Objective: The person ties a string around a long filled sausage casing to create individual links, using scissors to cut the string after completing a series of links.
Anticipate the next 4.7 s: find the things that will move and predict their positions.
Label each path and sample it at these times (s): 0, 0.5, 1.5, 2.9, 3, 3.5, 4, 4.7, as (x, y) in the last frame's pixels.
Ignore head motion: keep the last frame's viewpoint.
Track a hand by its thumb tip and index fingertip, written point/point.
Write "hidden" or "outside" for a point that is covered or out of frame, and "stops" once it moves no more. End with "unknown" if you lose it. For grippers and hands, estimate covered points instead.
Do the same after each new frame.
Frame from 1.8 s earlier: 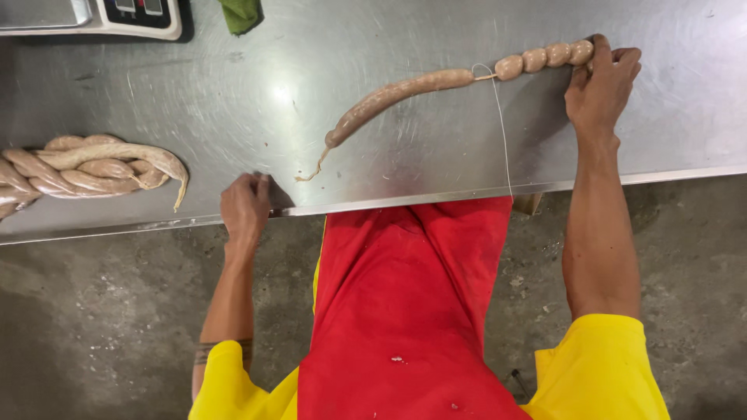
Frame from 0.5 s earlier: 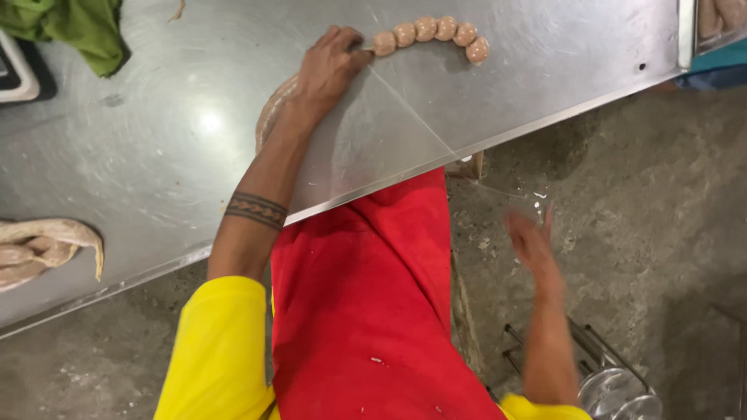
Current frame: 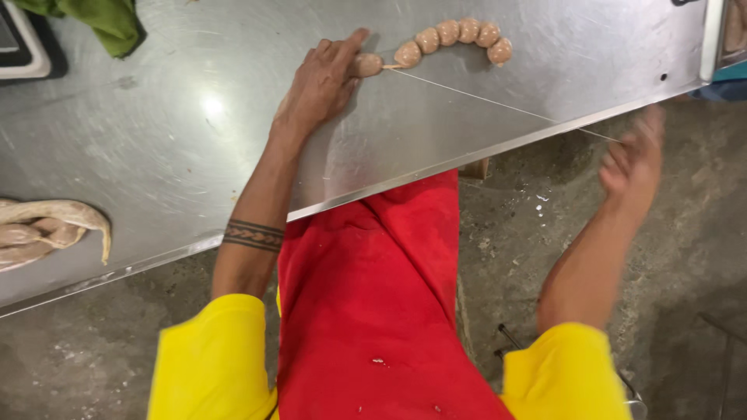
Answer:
sausage tied into round links: (379, 64) (365, 56) (404, 47) (368, 74) (363, 67) (363, 76) stops
white string: (514, 108) (396, 169) hidden (347, 165) (396, 183) (433, 212) (440, 209) (450, 206)
left hand: (359, 85)/(368, 29) (341, 67)/(334, 52) (322, 96)/(310, 51) (299, 99)/(289, 86) (296, 93)/(286, 87) (307, 117)/(318, 112) (297, 124)/(260, 88) (291, 118)/(299, 113)
right hand: (643, 126)/(659, 105) (433, 231)/(421, 211) (372, 71)/(373, 71) (358, 243)/(367, 185) (473, 265)/(471, 235) (536, 286)/(542, 266) (404, 32)/outside (570, 310)/(563, 301)

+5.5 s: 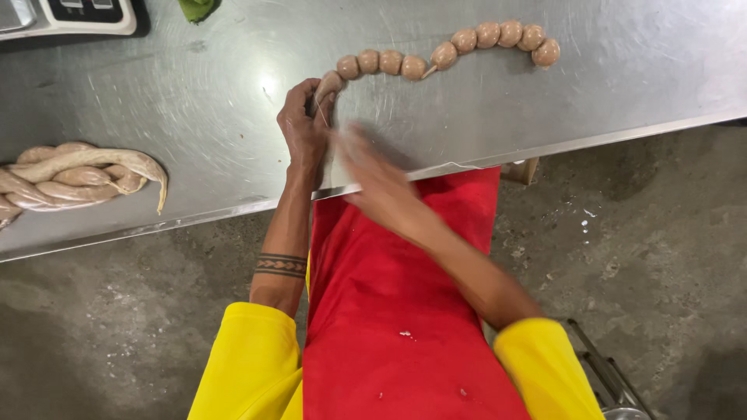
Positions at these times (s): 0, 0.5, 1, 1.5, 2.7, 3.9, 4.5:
sausage tied into round links: (425, 69) (409, 67) (397, 40) (429, 71) (449, 49) (425, 49) (444, 66)
white string: (330, 131) (476, 205) (477, 204) (477, 204) (495, 186) (392, 196) (420, 120)
left hand: (330, 96)/(316, 78) (327, 104)/(338, 100) (327, 115)/(295, 85) (329, 105)/(322, 107) (315, 69)/(315, 82) (312, 94)/(312, 89) (251, 202)/(261, 205)
right hand: (370, 188)/(366, 143) (600, 297)/(608, 282) (415, 47)/(411, 44) (595, 295)/(586, 281) (669, 313)/(677, 299) (546, 226)/(551, 210) (347, 98)/(333, 63)

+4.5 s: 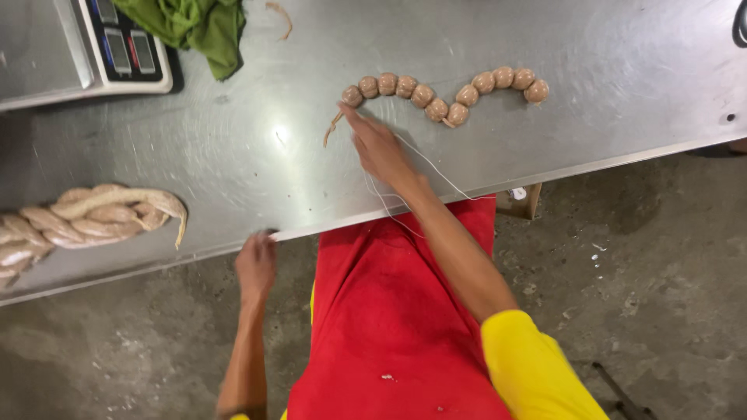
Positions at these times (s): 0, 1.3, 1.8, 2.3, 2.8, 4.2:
sausage tied into round links: (446, 115) (452, 125) (463, 107) (453, 104) (447, 101) hidden
white string: (426, 161) (419, 200) stops
gray-handled scissors: (740, 23) hidden (653, 89) (379, 146) (377, 169) hidden
left hand: (268, 237)/(277, 240) (343, 132)/(336, 130) (333, 117)/(333, 112) (328, 129)/(311, 115) (141, 98)/(173, 111) (67, 75)/(40, 56)
right hand: (360, 142)/(348, 113) (733, 42)/(732, 46) (605, 146)/(622, 145) (392, 155)/(369, 193) (381, 201)/(382, 210) (604, 146)/(612, 145)

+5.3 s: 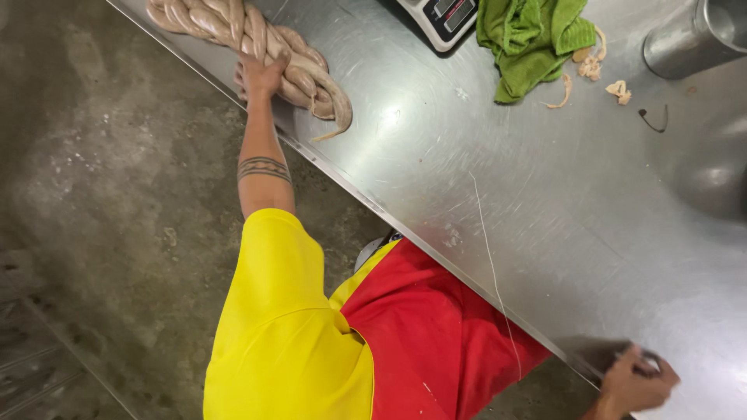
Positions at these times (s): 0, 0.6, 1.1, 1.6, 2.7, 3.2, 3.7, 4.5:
white string: (493, 274) (485, 238) (618, 307) (621, 307) (658, 324) stops
long filled sausage casing: hidden hidden (203, 14) hidden (444, 137) (506, 127) (488, 92) (503, 96)
tangled bunch of filled sausage casings: (257, 47) (233, 55) (248, 60) (302, 95) (278, 104) (332, 132) (285, 39) (285, 39)
left hand: (276, 47)/(260, 41) (268, 67)/(231, 48) outside (456, 49)/(449, 46) (311, 148)/(333, 104) (203, 30)/(202, 23) (255, 33)/outside (372, 34)/(380, 16)
right hand: (636, 348)/(650, 355) (509, 282)/(509, 279) (667, 342)/(669, 341) (667, 347)/(669, 344) (344, 187)/(366, 117) (631, 133)/(634, 110) (742, 228)/outside (550, 220)/(564, 221)

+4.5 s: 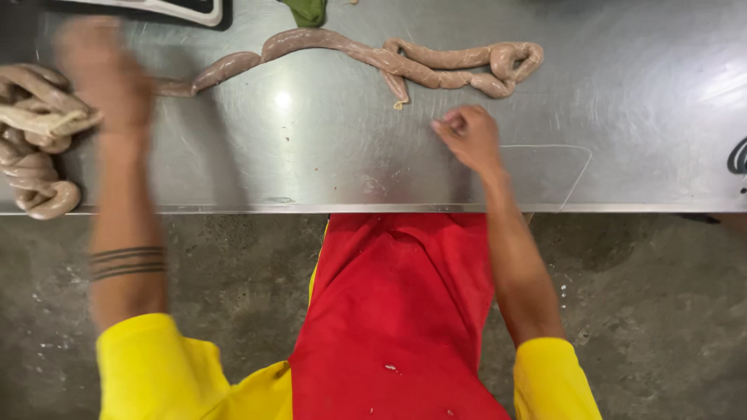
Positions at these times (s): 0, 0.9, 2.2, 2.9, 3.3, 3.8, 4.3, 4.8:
white string: (584, 150) (584, 150) (584, 150) (584, 150) (584, 150) (584, 150) (557, 163) (486, 176)
long filled sausage casing: (315, 39) (323, 87) (319, 56) (318, 73) (311, 77) (331, 76) (324, 79) (342, 71)
right hand: (427, 125)/(441, 117) (570, 79)/(570, 71) (490, 97)/(504, 84) (484, 100)/(472, 118) (442, 163)/(435, 174) (473, 182)/(473, 177) (512, 202)/(510, 198) (724, 140)/(737, 137)

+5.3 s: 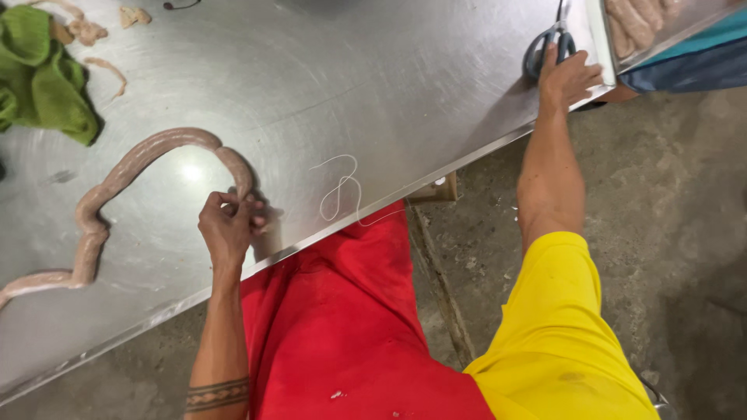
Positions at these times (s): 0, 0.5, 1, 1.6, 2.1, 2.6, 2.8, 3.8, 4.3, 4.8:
white string: (343, 189) (343, 189) (343, 189) (343, 189) (343, 189) (295, 216) (324, 254) (311, 238) (259, 213) (304, 205)
gray-handled scissors: (554, 41) (404, 115) (208, 262) (375, 104) (458, 11) stops
long filled sausage casing: (117, 181) (71, 215) (60, 212) (50, 213) (67, 193) (57, 216) (52, 222) (60, 222) (54, 214) (67, 217)
left hand: (247, 199)/(242, 203) (214, 223)/(216, 229) (191, 251)/(193, 251) (100, 103)/(74, 85) (207, 208)/(208, 206) (272, 229)/(291, 224) (236, 224)/(242, 213) (232, 179)/(211, 169) (253, 213)/(246, 200) (253, 210)/(258, 222)
right hand: (551, 50)/(569, 62) (399, 116)/(408, 124) (246, 253)/(254, 268) (389, 121)/(397, 120) (399, 103)/(414, 119) (301, 282)/(295, 276) (368, 271)/(360, 265) (324, 276)/(317, 265) (260, 198)/(258, 183) (343, 209)/(334, 213)

